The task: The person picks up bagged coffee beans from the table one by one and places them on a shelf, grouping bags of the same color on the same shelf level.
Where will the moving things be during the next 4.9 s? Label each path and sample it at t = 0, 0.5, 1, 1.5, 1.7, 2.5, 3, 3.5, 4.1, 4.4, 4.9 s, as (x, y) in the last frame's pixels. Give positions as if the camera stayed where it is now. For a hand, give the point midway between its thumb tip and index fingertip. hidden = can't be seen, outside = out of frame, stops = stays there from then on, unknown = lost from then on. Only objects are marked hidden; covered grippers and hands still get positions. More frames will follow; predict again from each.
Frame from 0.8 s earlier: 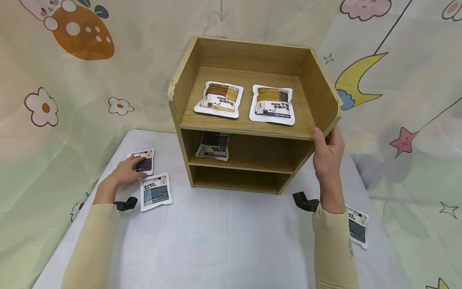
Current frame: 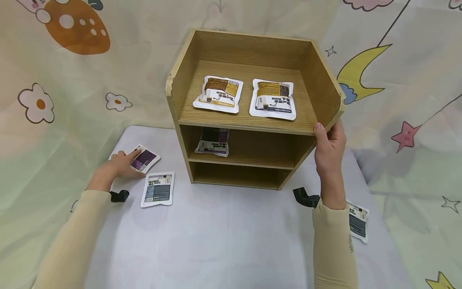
purple and white coffee bag: (142, 160) (144, 160) (145, 162) (143, 162) (142, 161) (153, 175) (181, 194) (221, 188) (253, 166) (263, 156) (265, 147)
left hand: (142, 163) (147, 158) (147, 159) (147, 159) (147, 158) (160, 172) (189, 191) (228, 185) (260, 160) (267, 148) (267, 136)

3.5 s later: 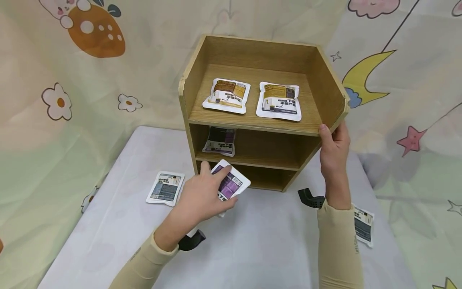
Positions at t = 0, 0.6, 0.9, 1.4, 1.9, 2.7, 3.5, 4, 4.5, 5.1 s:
purple and white coffee bag: (228, 185) (259, 164) (268, 155) (271, 147) (274, 143) (274, 147) (275, 145) (274, 146) (269, 145) (269, 145)
left hand: (235, 184) (265, 159) (273, 149) (273, 137) (275, 132) (278, 137) (284, 146) (283, 145) (256, 175) (192, 191)

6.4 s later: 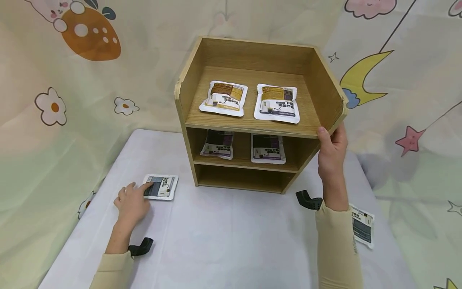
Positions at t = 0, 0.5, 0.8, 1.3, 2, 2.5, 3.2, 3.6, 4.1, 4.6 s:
blue-gray and white coffee bag: (159, 187) (160, 185) (158, 187) (153, 192) (156, 191) (159, 193) (184, 199) (205, 200) (225, 191) (233, 179)
left hand: (146, 192) (163, 187) (161, 190) (154, 195) (161, 193) (166, 194) (191, 202) (211, 204) (231, 194) (236, 180)

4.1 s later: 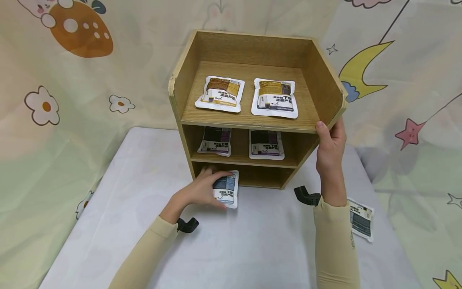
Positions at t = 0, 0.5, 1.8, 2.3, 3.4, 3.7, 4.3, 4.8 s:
blue-gray and white coffee bag: (224, 189) (231, 176) (230, 171) stops
left hand: (230, 191) (235, 177) (231, 173) (230, 171) (217, 192) (191, 173) (185, 128) (188, 130)
right hand: (326, 110) (326, 111) (326, 112) (325, 112) (326, 111) (327, 111) (327, 113) (328, 130)

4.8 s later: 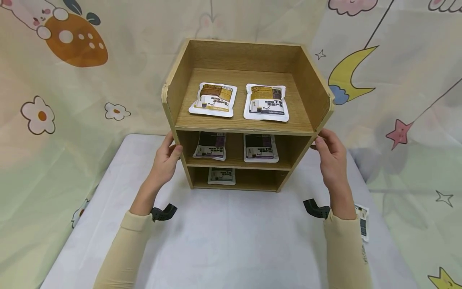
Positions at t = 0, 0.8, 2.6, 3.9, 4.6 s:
dark teal and white coffee bag: (362, 221) (362, 221) (334, 209) (326, 208) (311, 204)
right hand: (318, 132) (350, 185) (337, 215) (323, 211) (306, 205)

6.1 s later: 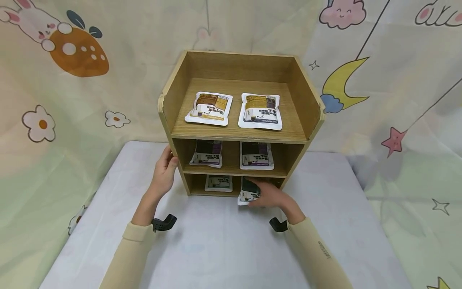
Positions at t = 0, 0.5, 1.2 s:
right hand: (248, 191) (249, 182) unknown

